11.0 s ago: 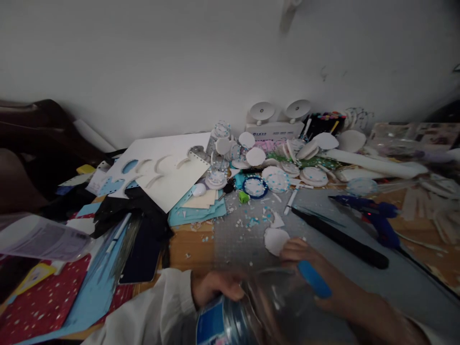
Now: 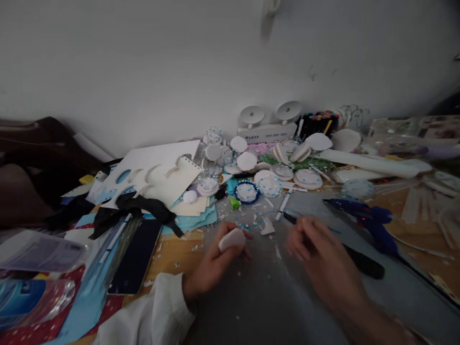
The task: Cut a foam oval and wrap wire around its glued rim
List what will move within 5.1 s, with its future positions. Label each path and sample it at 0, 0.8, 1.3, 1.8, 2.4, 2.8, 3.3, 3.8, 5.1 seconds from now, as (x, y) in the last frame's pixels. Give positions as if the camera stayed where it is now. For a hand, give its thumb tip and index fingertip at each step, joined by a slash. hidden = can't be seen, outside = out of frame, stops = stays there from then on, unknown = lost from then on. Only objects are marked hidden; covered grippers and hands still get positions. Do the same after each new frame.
white foam oval: (232, 241) (214, 238) (212, 239) (219, 245) (220, 248) (219, 248) (221, 246) (230, 248) (234, 254)
thin looped wire: (282, 253) (243, 241) (237, 247) (245, 260) (248, 252) (246, 254) (257, 249) (268, 250) (256, 259)
left hand: (244, 243)/(246, 237) (231, 242)/(232, 236) (226, 242)/(228, 235) (232, 248)/(234, 242) (236, 251)/(242, 249) (234, 249)/(240, 247) (216, 232)/(238, 240) (220, 236)/(239, 230) (236, 278)/(241, 240)
right hand: (302, 218)/(301, 240) (269, 225)/(265, 233) (236, 308)/(235, 240) (234, 287)/(233, 235) (243, 271)/(245, 226) (245, 272)/(240, 235) (249, 267)/(252, 221) (269, 266)/(252, 224) (242, 298)/(248, 230)

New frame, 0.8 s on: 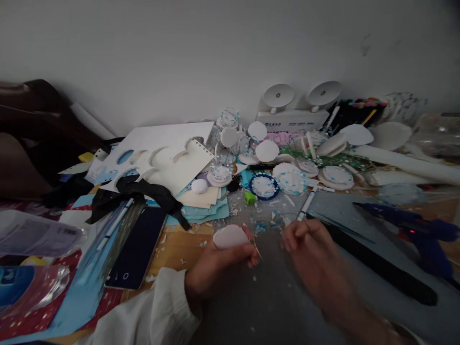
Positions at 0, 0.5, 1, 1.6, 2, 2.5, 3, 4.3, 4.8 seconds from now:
white foam oval: (231, 238) (229, 240) (237, 247) (239, 251) (237, 251) (240, 249) (253, 254) (260, 264) (259, 264)
thin looped wire: (270, 247) (261, 253) (272, 270) (275, 261) (272, 263) (287, 259) (308, 265) (284, 269) (282, 260)
left hand: (255, 247)/(254, 238) (249, 246)/(249, 236) (256, 255)/(255, 245) (262, 260)/(266, 255) (259, 256)/(264, 253) (236, 233)/(261, 245) (242, 240)/(263, 232) (268, 300)/(268, 246) (270, 300)/(271, 247)
right hand: (307, 231)/(298, 240) (255, 324)/(263, 247) (252, 298)/(258, 239) (263, 280)/(272, 228) (265, 281)/(265, 239) (274, 278)/(282, 223) (313, 288)/(280, 227) (264, 314)/(273, 233) (265, 292)/(281, 223)

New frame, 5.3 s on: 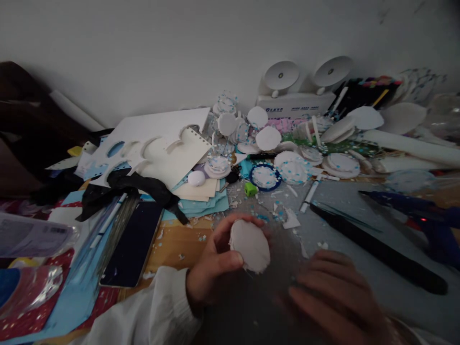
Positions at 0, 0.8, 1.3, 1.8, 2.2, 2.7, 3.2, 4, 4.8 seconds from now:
white foam oval: (250, 246) (262, 266) (262, 264) (259, 264) (258, 263) (258, 266) (252, 267) (253, 275) (255, 267)
thin looped wire: (280, 264) (288, 260) (289, 257) (285, 256) (285, 256) (288, 255) (292, 257) (286, 263) (280, 245)
left hand: (242, 260)/(252, 221) (249, 311)/(273, 235) (254, 311)/(267, 235) (252, 296)/(265, 237) (249, 290)/(265, 235) (251, 284)/(271, 242) (238, 261)/(268, 249) (242, 258)/(275, 269) (237, 247)/(276, 260)
right hand: (291, 284)/(291, 298) (294, 321)/(270, 320) unknown

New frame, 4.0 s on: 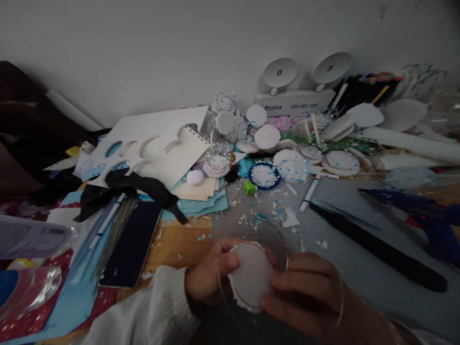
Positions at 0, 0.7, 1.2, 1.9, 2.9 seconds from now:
white foam oval: (251, 275) (253, 267) (251, 257) (224, 276) (250, 255)
thin looped wire: (285, 263) (278, 245) (285, 229) (258, 191) hidden
left hand: (240, 258)/(273, 268) (235, 248)/(275, 259) (232, 239)/(258, 214) (186, 258)/(243, 237) (232, 250)/(255, 222)
right hand: (277, 295)/(266, 307) (285, 287)/(268, 292) (309, 240)/(291, 234) (277, 201)/(263, 191) unknown

